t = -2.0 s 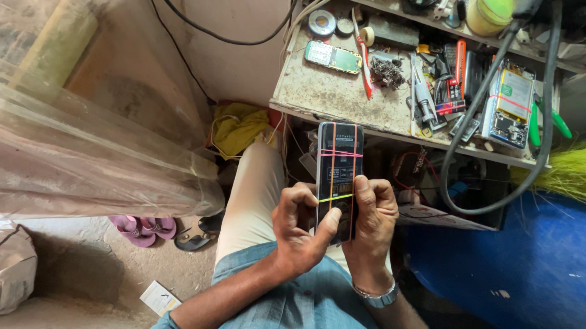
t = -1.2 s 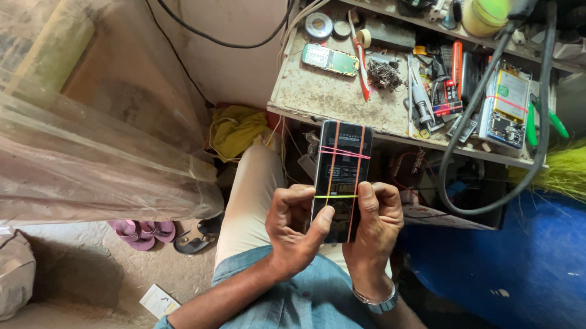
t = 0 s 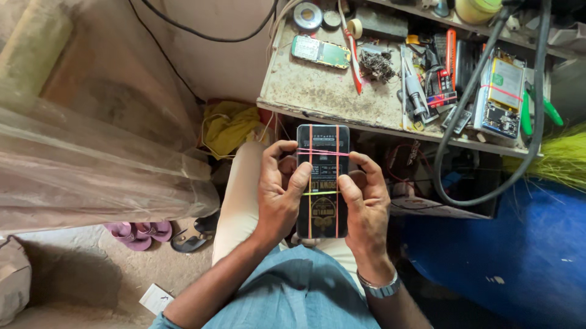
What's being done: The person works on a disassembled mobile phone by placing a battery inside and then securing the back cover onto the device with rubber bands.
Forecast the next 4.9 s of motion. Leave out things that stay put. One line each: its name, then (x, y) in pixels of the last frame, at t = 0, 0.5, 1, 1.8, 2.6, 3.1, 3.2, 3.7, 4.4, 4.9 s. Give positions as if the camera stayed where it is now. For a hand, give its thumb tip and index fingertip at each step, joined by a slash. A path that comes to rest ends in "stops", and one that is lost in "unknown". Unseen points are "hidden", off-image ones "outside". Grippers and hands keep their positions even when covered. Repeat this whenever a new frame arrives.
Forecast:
smartphone wrapped in rubber bands: (323, 181) (326, 188) (325, 187) (302, 184) (258, 210) (265, 204) (278, 195) (288, 204) (297, 210) (283, 222)
yellow rubber band: hidden hidden hidden hidden hidden (438, 37) (436, 48) (306, 190) (306, 193) (299, 205)
left hand: (306, 166)/(296, 144) (305, 175)/(298, 169) (302, 175)/(296, 172) (287, 164)/(296, 158) (243, 188)/(255, 179) (261, 186)/(255, 153) (273, 183)/(279, 159) (299, 192)/(301, 187) (299, 224)/(303, 166) (307, 220)/(314, 216)
right hand: (343, 178)/(351, 155) (350, 177)/(352, 172) (350, 177)/(353, 178) (323, 194)/(327, 195) (413, 69)/(413, 65) (441, 36)/(445, 34) (441, 40)/(448, 43) (316, 194)/(319, 183) (317, 218)/(319, 194) (318, 220)/(313, 225)

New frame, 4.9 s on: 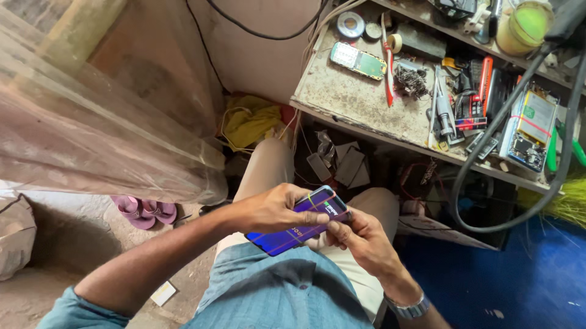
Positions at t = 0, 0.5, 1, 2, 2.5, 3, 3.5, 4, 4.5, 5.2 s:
smartphone wrapped in rubber bands: (298, 221) (313, 212) (302, 215) (293, 206) (306, 212) (319, 194) (329, 193) (325, 196) (328, 205) (267, 215)
yellow rubber band: (315, 207) (359, 215) (320, 216) (316, 192) (314, 180) (322, 166) (332, 162) (328, 165) (332, 179) (269, 187)
left hand: (324, 223)/(329, 219) (311, 220)/(327, 203) (309, 219)/(325, 206) (306, 218)/(311, 194) (316, 185)/(315, 174) (320, 172)/(311, 153) (329, 201)/(306, 179) (321, 199)/(299, 167) (327, 203)/(302, 170) (256, 188)/(267, 184)
right hand: (332, 225)/(325, 229) (399, 210)/(393, 215) (332, 233)/(339, 226) (323, 220)/(324, 200) (335, 203)/(342, 186) (340, 190)/(347, 171) (351, 186)/(356, 183) (350, 193)/(354, 188) (345, 196)/(362, 181) (452, 113)/(452, 111)

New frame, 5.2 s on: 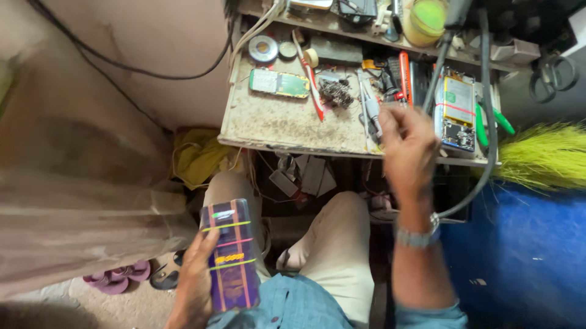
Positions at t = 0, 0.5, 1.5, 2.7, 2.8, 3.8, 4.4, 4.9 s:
smartphone wrapped in rubber bands: (231, 255) (230, 249) (232, 242) (269, 249) (269, 248) (243, 267) (224, 266) (257, 241)
yellow rubber band: (226, 226) (223, 225) (228, 217) hidden hidden (261, 249) (230, 248) (241, 242)
pink rubber band: hidden hidden (403, 58) (283, 221) (286, 232) (267, 238) (296, 239) (267, 245)
left hand: (212, 232)/(225, 223) (212, 228)/(225, 221) (224, 223)/(207, 196) (270, 263)/(265, 208) (268, 264)/(264, 208) (263, 258)/(269, 246) (237, 244)/(254, 237) (267, 249)/(274, 229)
right hand: (381, 117)/(382, 115) (383, 91)/(384, 89) (403, 54)/(405, 58) (285, 252)/(284, 221) (285, 254)/(282, 227) (289, 248)/(280, 249) (354, 244)/(351, 253) (264, 279)/(263, 270)

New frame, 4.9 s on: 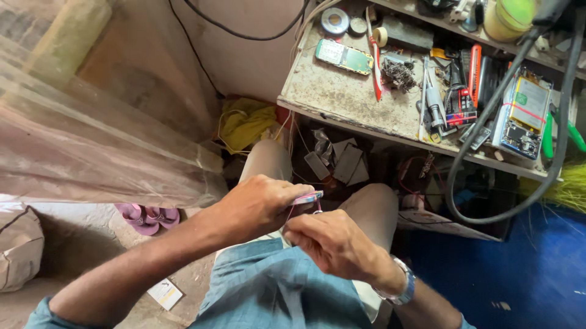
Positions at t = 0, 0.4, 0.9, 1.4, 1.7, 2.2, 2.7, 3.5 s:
smartphone wrapped in rubber bands: (298, 201) (289, 223) (268, 201) (294, 198) (275, 224) (276, 230) (274, 255) (284, 190)
yellow rubber band: (284, 198) (291, 196) (300, 193) (296, 201) (293, 206) (296, 212) (302, 250) (285, 168)
pink rubber band: (307, 207) (336, 219) (323, 209) (310, 199) (302, 193) (305, 198) (318, 248) (277, 152)
left hand: (306, 211)/(315, 194) (308, 221)/(315, 216) (295, 212)/(301, 195) (302, 210)/(299, 206) (303, 199)/(307, 201) (308, 206)/(306, 202) (310, 265)/(334, 202) (281, 166)/(267, 143)
right hand: (299, 237)/(299, 230) (361, 218)/(360, 230) (311, 217)/(311, 186) (310, 217)/(313, 192) (321, 218)/(324, 190) (325, 218)/(326, 197) (328, 243)/(313, 223) (297, 227)/(289, 210)

